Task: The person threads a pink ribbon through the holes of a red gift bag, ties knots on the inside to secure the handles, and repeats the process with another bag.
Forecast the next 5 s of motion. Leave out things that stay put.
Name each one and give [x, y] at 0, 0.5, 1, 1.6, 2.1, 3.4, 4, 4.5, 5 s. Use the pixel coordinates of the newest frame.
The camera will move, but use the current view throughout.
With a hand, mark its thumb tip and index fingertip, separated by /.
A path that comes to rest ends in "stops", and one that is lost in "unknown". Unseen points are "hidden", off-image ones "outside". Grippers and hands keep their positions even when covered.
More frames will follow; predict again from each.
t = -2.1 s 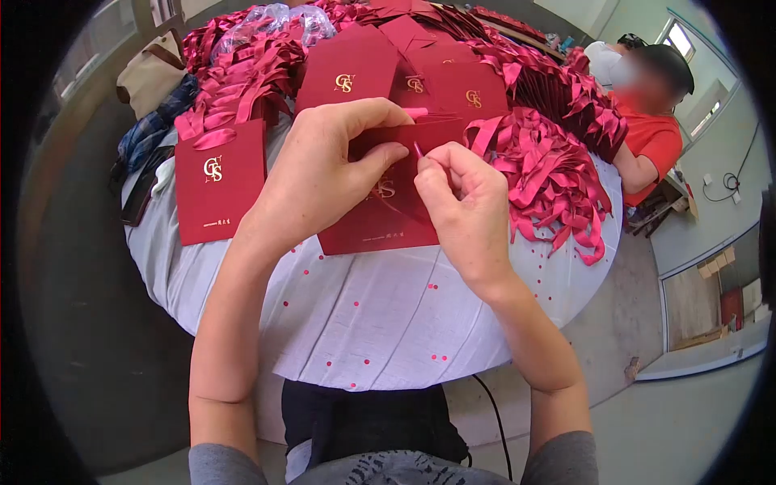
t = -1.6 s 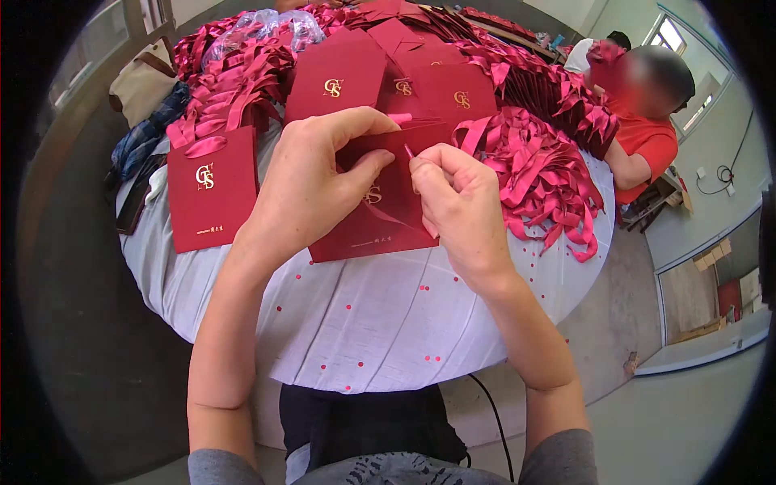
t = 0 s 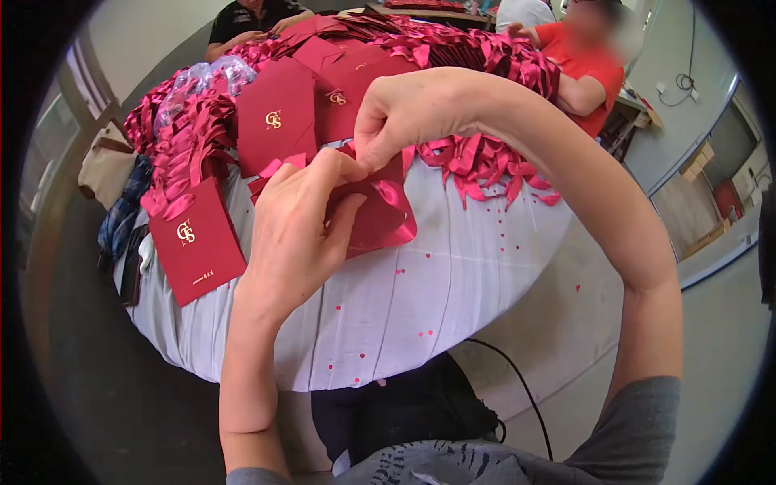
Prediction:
red gift bag with gold logo: [339, 209] [355, 219] [364, 212] [362, 208] [355, 204] [347, 208] [342, 225] [345, 235] [342, 245]
pink satin ribbon: [406, 218] [388, 209] [369, 130] [371, 154] [364, 130] [373, 112] [337, 199] stops
left hand: [353, 198]/[352, 176] [350, 194]/[348, 177] [350, 194]/[351, 181] [356, 198]/[355, 181] [357, 199]/[355, 185] [359, 199]/[353, 189] [259, 161]/[261, 166] [309, 146]/[304, 157] [285, 148]/[280, 162]
right hand: [368, 172]/[378, 169] [356, 156]/[354, 162] [387, 55]/[378, 58] [393, 117]/[403, 163] [364, 126]/[344, 130] [369, 134]/[349, 135] [363, 147]/[354, 150] [362, 159]/[357, 160] [360, 171]/[356, 172]

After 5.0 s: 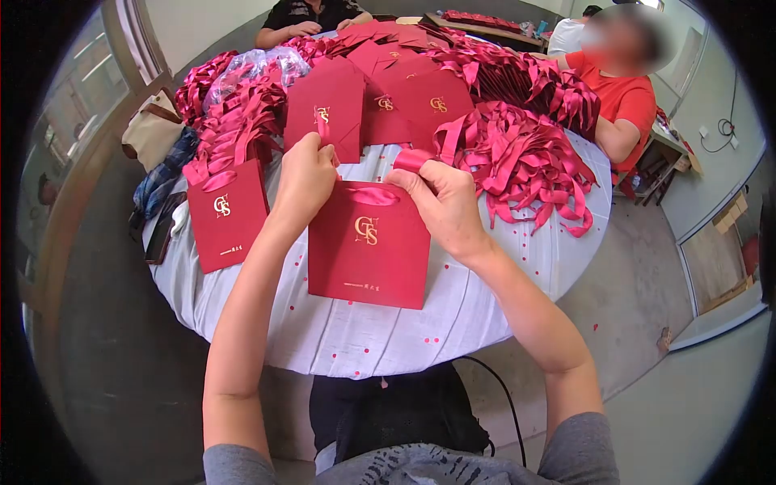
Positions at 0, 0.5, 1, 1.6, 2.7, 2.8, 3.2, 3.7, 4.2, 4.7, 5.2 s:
red gift bag with gold logo: [369, 242] [372, 245] [384, 247] [375, 268] [382, 259] [382, 255] [376, 257] [371, 260] [372, 266] [376, 270] [372, 250]
pink satin ribbon: [373, 195] [376, 197] [377, 198] [370, 220] [375, 214] [377, 210] [372, 213] [376, 218] [370, 227] [378, 229] [364, 206]
left hand: [329, 143]/[322, 156] [346, 200]/[335, 192] [338, 198]/[344, 188] [336, 218]/[332, 215] [331, 199]/[349, 209] [340, 205]/[353, 200] [350, 218]/[359, 198] [350, 215]/[361, 205] [354, 219]/[362, 214] [361, 224]/[370, 230] [341, 207]/[348, 214]
right hand: [395, 175]/[393, 176] [398, 172]/[394, 174] [399, 172]/[395, 172] [390, 189]/[385, 189] [397, 179]/[392, 180] [398, 177]/[395, 177] [379, 164]/[391, 161] [340, 206]/[354, 204] [333, 206]/[340, 199] [323, 206]/[329, 198] [377, 116]/[405, 153]

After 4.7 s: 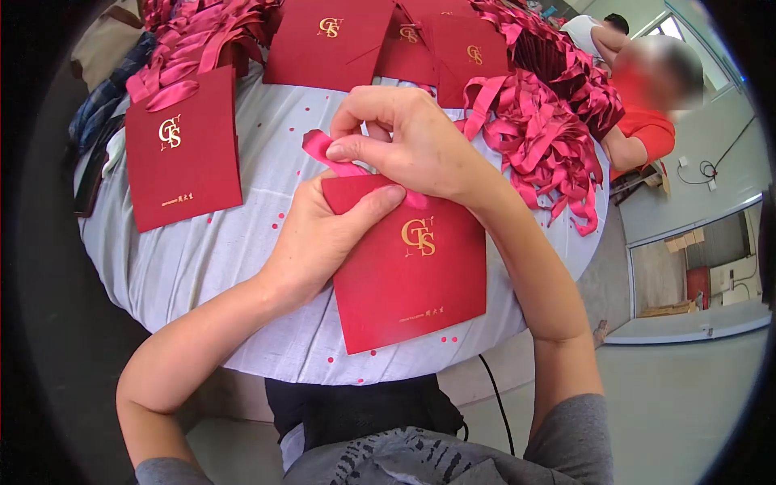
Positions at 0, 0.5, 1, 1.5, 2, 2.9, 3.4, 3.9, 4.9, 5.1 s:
red gift bag with gold logo: [407, 257] [401, 228] [386, 211] [343, 177] [216, 149] [201, 99] [207, 89] [195, 83] [183, 88] [183, 88]
pink satin ribbon: [416, 198] [402, 161] [385, 140] [327, 104] [183, 103] [174, 53] [190, 45] hidden hidden hidden
red gift bag with gold logo: [329, 36] [329, 36] [329, 36] [329, 36] [329, 36] [329, 36] [329, 36] [331, 27] [420, 154] [417, 150]
stack of red gift bags with ribbon handles: [183, 148] [183, 148] [183, 148] [183, 148] [183, 148] [184, 93] [199, 81] [190, 72] [184, 78] [184, 78]
left hand: [396, 188]/[400, 196] [370, 156]/[372, 167] [354, 139]/[357, 111] [245, 67]/[276, 45] [150, 156]/[122, 128] [154, 78]/[160, 50] [171, 94]/[139, 69] [203, 75]/[186, 18] [395, 113]/[448, 79] [387, 118]/[414, 91]
right hand: [334, 148]/[343, 138] [461, 44]/[466, 104] [399, 100]/[404, 117] [382, 37]/[368, 59] [200, 153]/[217, 103] [186, 75]/[198, 49] [211, 89]/[246, 52] [351, 68]/[383, 68] [486, 162]/[524, 99] [493, 153]/[518, 127]

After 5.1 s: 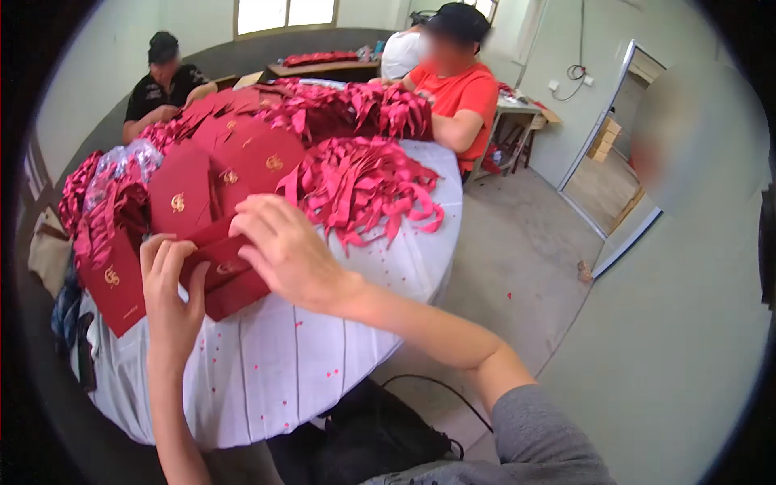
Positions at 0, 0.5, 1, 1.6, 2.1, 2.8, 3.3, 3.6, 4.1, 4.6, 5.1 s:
red gift bag with gold logo: [230, 269] [216, 247] [208, 262] [232, 285] [234, 294] [219, 290] [200, 283] [214, 287] stops
pink satin ribbon: hidden hidden [312, 246] [195, 267] [225, 273] [224, 288] [218, 281] [223, 278] [220, 284] [210, 293] [220, 279]
left hand: [194, 268]/[191, 251] [166, 253]/[161, 245] [164, 263]/[165, 258] [177, 272]/[187, 258] [186, 277]/[195, 262] [191, 290]/[185, 266] [178, 289]/[173, 269] [187, 287]/[182, 264] [189, 291]/[185, 269] stops
right hand: [248, 250]/[240, 232] [339, 212]/[329, 208] [321, 239]/[316, 237] [184, 261]/[182, 252] [210, 276]/[206, 269] [210, 280]/[207, 278] [205, 281]/[202, 269] [207, 281]/[206, 275] [207, 282]/[206, 277] [201, 284]/[197, 282] [205, 281]/[201, 275]

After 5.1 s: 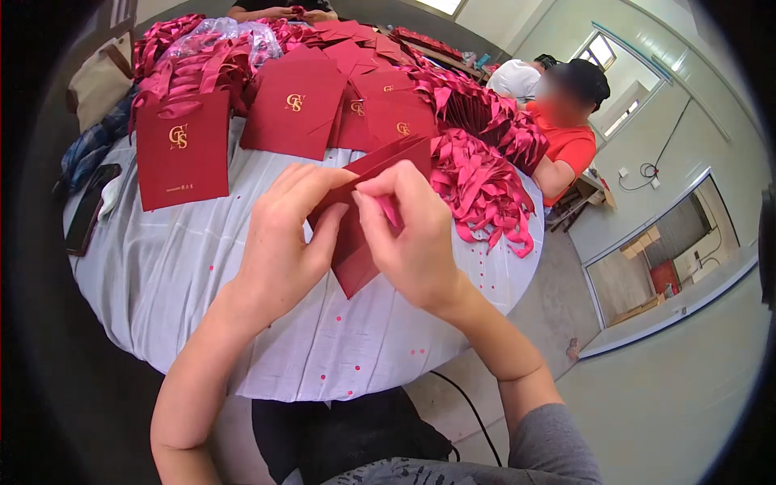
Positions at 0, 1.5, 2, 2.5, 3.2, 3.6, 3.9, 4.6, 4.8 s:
red gift bag with gold logo: [364, 212] [360, 231] [397, 232] [401, 232] [408, 225] [381, 207] [389, 215] [440, 240] [453, 243]
pink satin ribbon: [389, 212] [399, 190] [411, 224] [410, 219] [381, 247] [371, 235] [418, 210] [513, 254] [497, 283]
left hand: [331, 210]/[346, 182] [339, 212]/[353, 178] [344, 215]/[362, 187] [343, 218]/[365, 194] [349, 214]/[383, 184] [339, 198]/[343, 172] [335, 190]/[337, 170] [403, 209]/[408, 201] [421, 215]/[442, 199]
right hand: [360, 204]/[369, 195] [372, 196]/[380, 174] [370, 190]/[379, 189] [365, 164]/[369, 169] [339, 74]/[346, 91] [376, 245]/[388, 235] [474, 228]/[465, 231] [604, 262]/[586, 258] [557, 254]/[545, 240]

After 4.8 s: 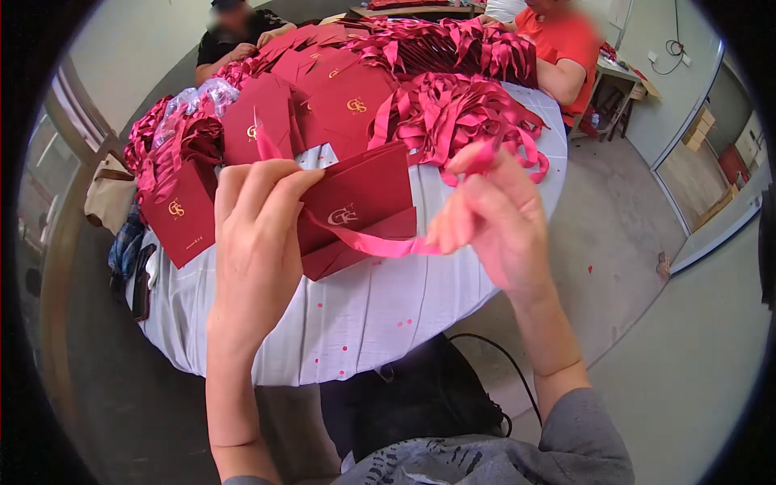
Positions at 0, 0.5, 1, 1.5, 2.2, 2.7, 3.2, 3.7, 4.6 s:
red gift bag with gold logo: [348, 213] [352, 211] [330, 219] [317, 219] [323, 216] [331, 209] [333, 208] [330, 217] [344, 212]
pink satin ribbon: [388, 246] [389, 264] [359, 255] [334, 259] [361, 263] [371, 255] [371, 251] [398, 232] [351, 130]
left hand: [299, 203]/[305, 181] [339, 174]/[346, 156] [323, 175]/[332, 163] [313, 173]/[318, 165] [320, 193]/[323, 172] [328, 190]/[337, 164] [330, 190]/[339, 168] [338, 195]/[324, 159] [341, 196]/[338, 179]
right hand: [480, 178]/[453, 166] [418, 190]/[395, 202] [384, 187]/[369, 207] [352, 192]/[346, 208] [353, 195]/[366, 206] [360, 191]/[375, 200] [355, 187]/[363, 183] [350, 167]/[369, 159] [359, 58]/[343, 70]

